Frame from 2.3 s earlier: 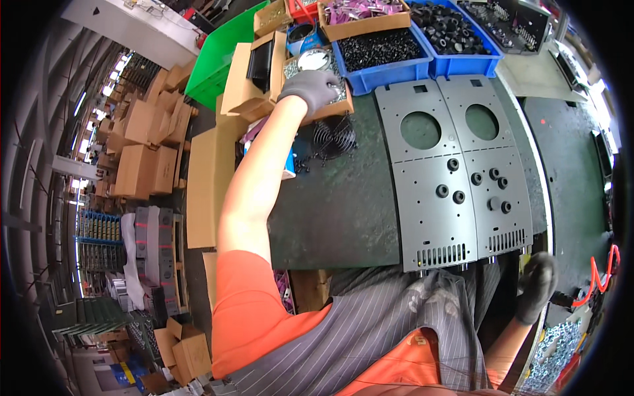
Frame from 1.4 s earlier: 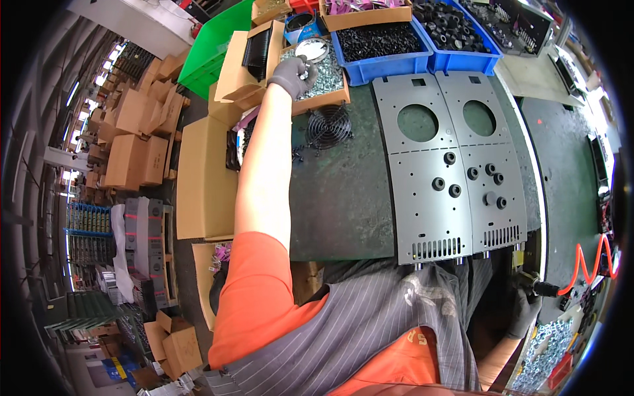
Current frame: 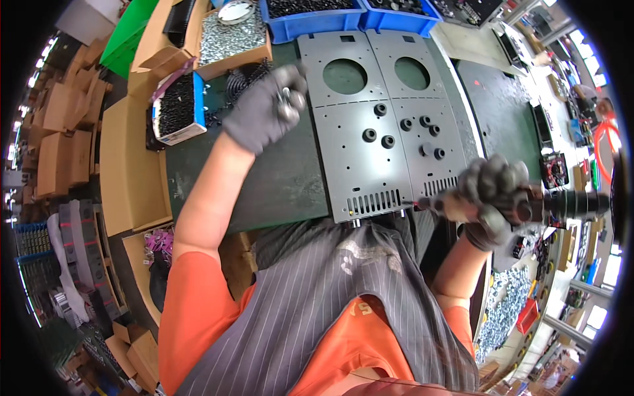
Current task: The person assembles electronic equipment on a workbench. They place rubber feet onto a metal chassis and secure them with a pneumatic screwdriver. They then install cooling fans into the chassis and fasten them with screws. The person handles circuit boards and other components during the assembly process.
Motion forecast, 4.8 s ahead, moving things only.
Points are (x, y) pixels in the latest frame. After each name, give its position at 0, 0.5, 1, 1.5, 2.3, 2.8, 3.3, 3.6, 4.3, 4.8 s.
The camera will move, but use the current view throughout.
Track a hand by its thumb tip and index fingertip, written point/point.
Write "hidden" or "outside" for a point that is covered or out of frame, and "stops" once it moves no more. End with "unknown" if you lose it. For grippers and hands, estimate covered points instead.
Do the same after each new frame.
pneumatic screwdriver: (515, 206) (482, 173) (475, 176) (480, 194) (497, 140) (469, 73) (434, 49) (425, 46) (485, 124) (494, 159)
handful of silver screws: (286, 97) (332, 180) (331, 182) (343, 190) hidden hidden (369, 93) (336, 152) (351, 165) hidden
left hand: (287, 69)/(303, 70) (342, 157)/(358, 158) (340, 156)/(361, 159) (353, 169)/(370, 172) (378, 115)/(374, 96) (384, 114)/(380, 104) (374, 97)/(374, 89) (346, 132)/(362, 129) (359, 129)/(367, 158) (379, 150)/(381, 187)
right hand: (479, 211)/(506, 186) (476, 181)/(505, 141) (488, 186)/(512, 153) (487, 205)/(508, 190) (502, 129)/(506, 106) (449, 62)/(460, 45) (405, 53)/(406, 36) (396, 59)/(394, 37) (455, 130)/(470, 76) (474, 182)/(474, 113)

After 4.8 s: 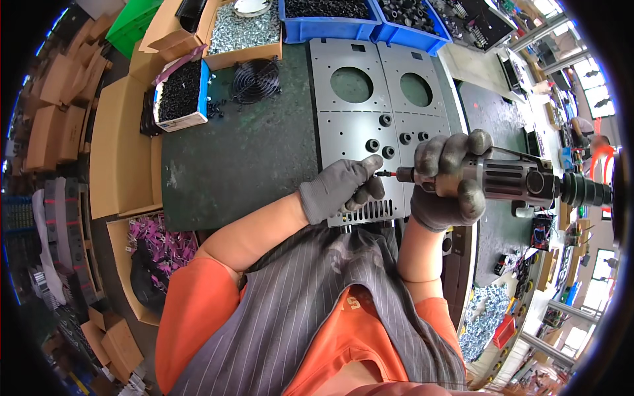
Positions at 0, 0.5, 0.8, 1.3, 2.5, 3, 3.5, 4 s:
pneumatic screwdriver: (490, 179) (479, 129) (424, 67) (372, 50) (516, 213) (520, 221) (505, 129) (464, 75)
black rubber foot: (372, 146) (345, 110) (329, 117) (326, 124) (329, 119) stops
black rubber foot: (404, 139) (404, 139) (404, 139) (404, 139) (404, 139) (404, 139) (399, 114) (398, 118)
left hand: (378, 159)/(376, 195) (348, 122)/(344, 107) (329, 125)/(326, 111) (334, 128)/(325, 120) (382, 158)/(385, 195) (412, 173)/(404, 195) (401, 120)/(395, 110) (398, 123)/(393, 116)
right hand: (470, 198)/(477, 136) (462, 128)/(459, 97) (388, 69)/(390, 50) (329, 79)/(335, 60) (496, 215)/(509, 162) (508, 229)/(518, 175) (487, 123)/(485, 102) (433, 77)/(438, 62)

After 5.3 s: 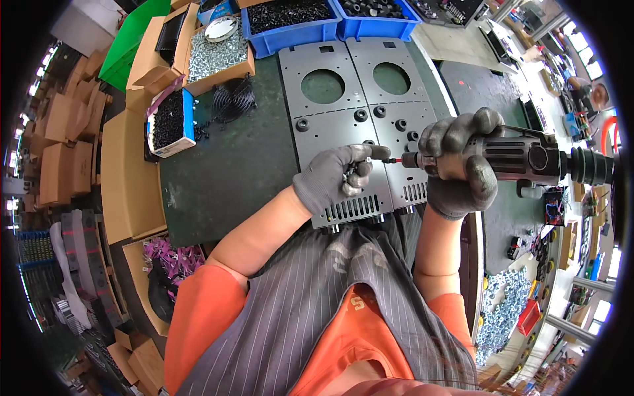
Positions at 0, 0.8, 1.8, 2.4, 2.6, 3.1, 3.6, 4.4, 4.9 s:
pneumatic screwdriver: (500, 159) (509, 164) (478, 66) (470, 61) (461, 60) (503, 182) (512, 210) (526, 191) (514, 164)
black rubber foot: (400, 125) (400, 125) (425, 109) stops
black rubber foot: (421, 156) (421, 156) (421, 156) (421, 156) (421, 156) (421, 156) (421, 156) (446, 186) (454, 181)
handful of silver screws: (351, 171) hidden hidden hidden (363, 116) hidden hidden hidden hidden
left hand: (364, 149)/(384, 157) (395, 147)/(401, 145) (425, 116)/(419, 109) (403, 81)/(406, 79) (374, 95)/(385, 97) (387, 159)/(381, 190) (418, 186)/(406, 203) (447, 192)/(447, 177) (447, 183)/(444, 168)
right hand: (476, 162)/(483, 116) (508, 168)/(503, 128) (451, 66)/(460, 54) (444, 64)/(445, 57) (442, 62)/(443, 50) (502, 200)/(510, 140) (510, 234)/(522, 181) (512, 185)/(518, 161) (478, 165)/(486, 147)

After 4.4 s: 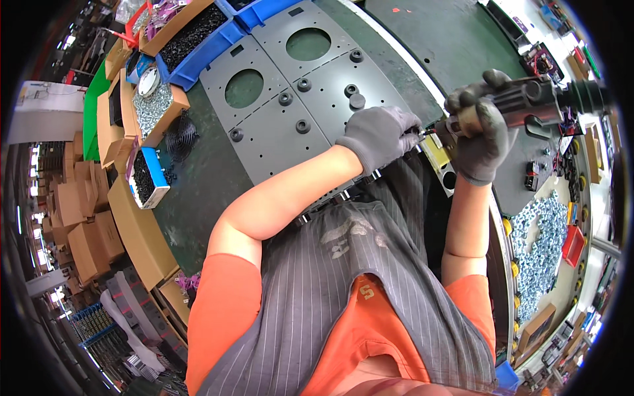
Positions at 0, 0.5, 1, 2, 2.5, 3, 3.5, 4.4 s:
pneumatic screwdriver: (510, 108) (481, 76) (495, 90) (492, 172) (496, 149) (500, 156) (501, 145) (449, 130)
black rubber foot: (357, 101) (357, 101) (357, 101) (357, 101) (357, 101) (357, 101) (368, 97) (361, 165)
handful of silver screws: hidden hidden (325, 159) (348, 181) hidden hidden hidden hidden
left hand: (418, 138)/(416, 121) (414, 129)/(409, 112) (333, 126)/(352, 124) (358, 146)/(381, 150) (381, 149)/(404, 152) (367, 144)/(390, 145) (370, 102)/(368, 90) (367, 173)/(363, 153)
right hand: (485, 105)/(486, 71) (433, 96)/(437, 69) (475, 103)/(461, 48) (475, 194)/(498, 111) (501, 159)/(496, 100) (506, 167)/(506, 101) (509, 147)/(493, 101) (395, 141)/(412, 90)

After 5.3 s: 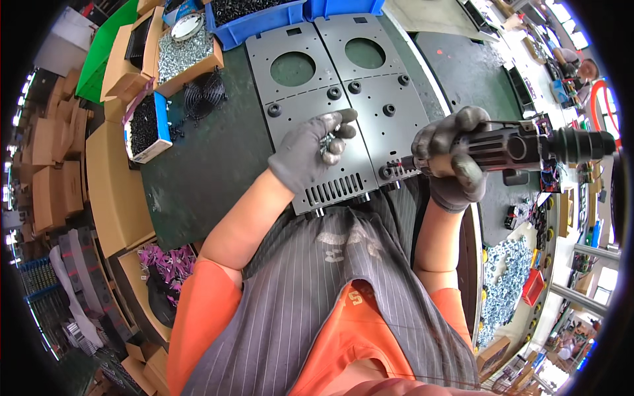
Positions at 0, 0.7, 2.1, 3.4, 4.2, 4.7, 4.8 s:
pneumatic screwdriver: (495, 149) (473, 148) (451, 158) (504, 171) (493, 165) (440, 169) (425, 164)
black rubber foot: (343, 121) (343, 121) (365, 182) (365, 181) (365, 181) hidden hidden
black rubber foot: (388, 110) (388, 110) (388, 110) (388, 110) (388, 110) (294, 192) (301, 202)
handful of silver screws: (326, 143) (335, 171) hidden (338, 171) hidden hidden hidden
left hand: (335, 118)/(352, 118) (342, 139)/(362, 165) (366, 190)/(366, 173) (349, 143)/(370, 149) (385, 116)/(382, 96) (296, 202)/(296, 182) (301, 210)/(301, 190)
right hand: (457, 162)/(464, 116) (445, 153)/(462, 98) (399, 166)/(416, 132) (475, 186)/(479, 133) (493, 164)/(489, 135) (412, 184)/(410, 137) (384, 181)/(391, 133)

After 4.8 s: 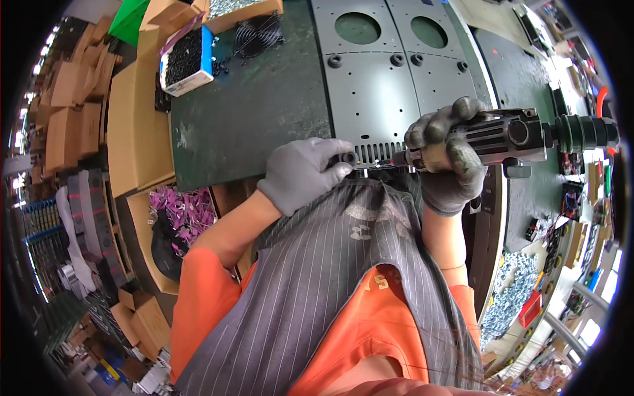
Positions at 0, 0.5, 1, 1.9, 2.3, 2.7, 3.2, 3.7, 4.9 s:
pneumatic screwdriver: (493, 141) (426, 117) (416, 110) (455, 156) (445, 136) (450, 137) (445, 137) (495, 130) (504, 120)
handful of black screws: hidden hidden hidden hidden hidden (185, 56) (165, 64) (325, 102) (377, 131)
left hand: (345, 168)/(348, 147) (353, 168)/(351, 149) (361, 165)/(352, 148) outside (194, 69)/(188, 51) (185, 54)/(186, 51) (166, 51)/(169, 47) (331, 78)/(352, 82) (383, 108)/(389, 128)
right hand: (454, 147)/(464, 104) (360, 144)/(377, 100) (356, 148)/(372, 114) (394, 194)/(399, 147) (402, 177)/(391, 122) (410, 179)/(396, 119) (405, 174)/(396, 116) (466, 159)/(467, 96) (494, 130)/(503, 96)

